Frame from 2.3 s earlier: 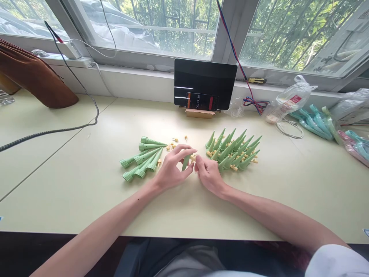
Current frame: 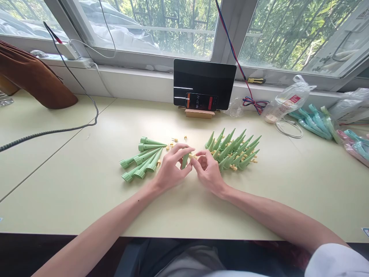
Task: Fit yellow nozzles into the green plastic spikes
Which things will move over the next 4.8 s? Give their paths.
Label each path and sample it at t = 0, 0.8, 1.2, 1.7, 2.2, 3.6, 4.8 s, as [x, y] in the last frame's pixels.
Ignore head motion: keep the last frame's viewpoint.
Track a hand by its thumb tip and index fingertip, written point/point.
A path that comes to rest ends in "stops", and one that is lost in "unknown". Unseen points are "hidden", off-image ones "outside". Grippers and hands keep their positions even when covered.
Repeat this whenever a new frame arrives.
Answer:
left hand: [189, 162]/[197, 152] [191, 164]/[198, 154] [191, 165]/[199, 154] [190, 162]/[196, 150] [194, 156]/[191, 144] [197, 159]/[194, 149] [196, 160]/[193, 149]
right hand: [193, 158]/[195, 159] [194, 159]/[194, 166] [196, 158]/[197, 170] [194, 159]/[195, 162] stops

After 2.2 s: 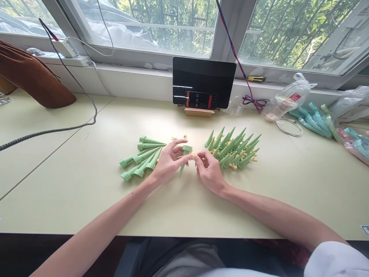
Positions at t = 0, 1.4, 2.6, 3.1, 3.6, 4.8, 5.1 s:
left hand: [193, 155]/[190, 143] [196, 158]/[193, 148] [195, 159]/[192, 147] [196, 160]/[194, 148] stops
right hand: [195, 157]/[196, 161] [195, 156]/[196, 162] [194, 157]/[195, 159] [197, 156]/[198, 166] [198, 154]/[201, 168] stops

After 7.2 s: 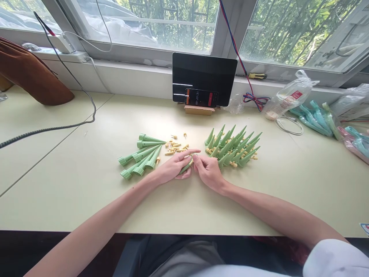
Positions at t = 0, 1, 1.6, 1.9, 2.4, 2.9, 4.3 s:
green plastic spike: [187, 165] [186, 164] [186, 153] [186, 152] [186, 152] [186, 151] [187, 149]
left hand: [193, 157]/[201, 151] [192, 158]/[200, 151] [193, 157]/[195, 141] [193, 158]/[195, 140] [193, 157]/[196, 144] [193, 157]/[195, 146] [193, 158]/[195, 149]
right hand: [194, 156]/[199, 172] [192, 160]/[197, 173] [195, 155]/[195, 163] [194, 155]/[195, 163] [194, 155]/[196, 164] [195, 155]/[199, 165] [199, 151]/[199, 166]

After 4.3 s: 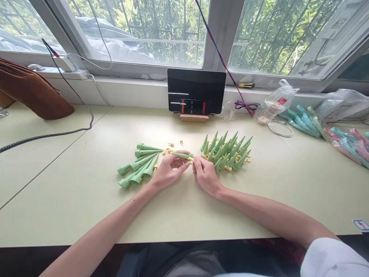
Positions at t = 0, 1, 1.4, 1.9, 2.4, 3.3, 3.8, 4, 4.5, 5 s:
green plastic spike: [184, 156] [180, 154] [184, 153] [197, 145] [199, 148] stops
green plastic spike: [147, 147] [147, 147] [147, 147] [147, 147] [147, 147] [147, 147] [147, 147] [146, 149] [147, 141] [174, 152]
left hand: [190, 165]/[191, 156] [185, 156]/[184, 159] [189, 154]/[186, 159] [201, 145]/[194, 152] [197, 152]/[198, 149] [176, 149]/[183, 150] [149, 145]/[155, 147] [147, 146]/[151, 149] [148, 144]/[148, 146] [184, 156]/[180, 155]
right hand: [195, 157]/[196, 172] [183, 176]/[192, 184] [180, 179]/[189, 186] [180, 179]/[189, 187] [179, 179]/[189, 187] [180, 179]/[190, 186] [181, 179]/[190, 185] [180, 179]/[190, 186] [181, 179]/[188, 186] [189, 169]/[188, 171]

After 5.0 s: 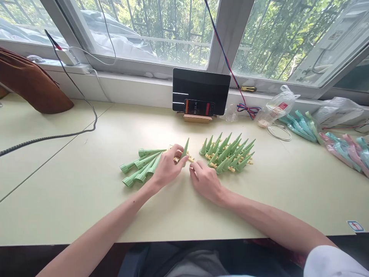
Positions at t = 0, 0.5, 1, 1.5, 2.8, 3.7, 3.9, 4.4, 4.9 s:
yellow nozzle: hidden hidden hidden [190, 166] [196, 163] [197, 163] [198, 163] [195, 162] [194, 162]
left hand: [189, 156]/[185, 154] [188, 155]/[184, 154] [188, 154]/[184, 153] [192, 159]/[192, 156] [194, 158]/[192, 156] [194, 165]/[193, 156] [194, 165]/[193, 159] [195, 164]/[189, 158] [194, 163]/[188, 158]
right hand: [192, 169]/[191, 171] [193, 168]/[188, 160] [193, 167]/[191, 169] [191, 168]/[191, 170] [197, 165]/[196, 163] [199, 161]/[198, 159] [200, 160]/[199, 159] [197, 161]/[197, 161] [196, 162]/[196, 162]

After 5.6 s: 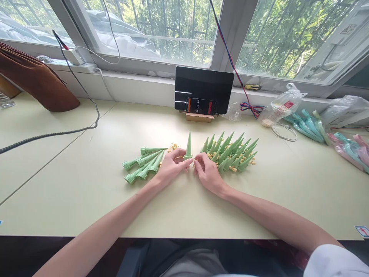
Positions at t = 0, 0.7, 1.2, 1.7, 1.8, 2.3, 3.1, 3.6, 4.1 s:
right hand: [195, 161]/[195, 164] [195, 161]/[195, 163] [194, 161]/[195, 164] [194, 161]/[196, 163] [194, 161]/[196, 163] [194, 161]/[196, 163] [196, 160]/[198, 163] [202, 158]/[202, 159] [202, 157]/[203, 159]

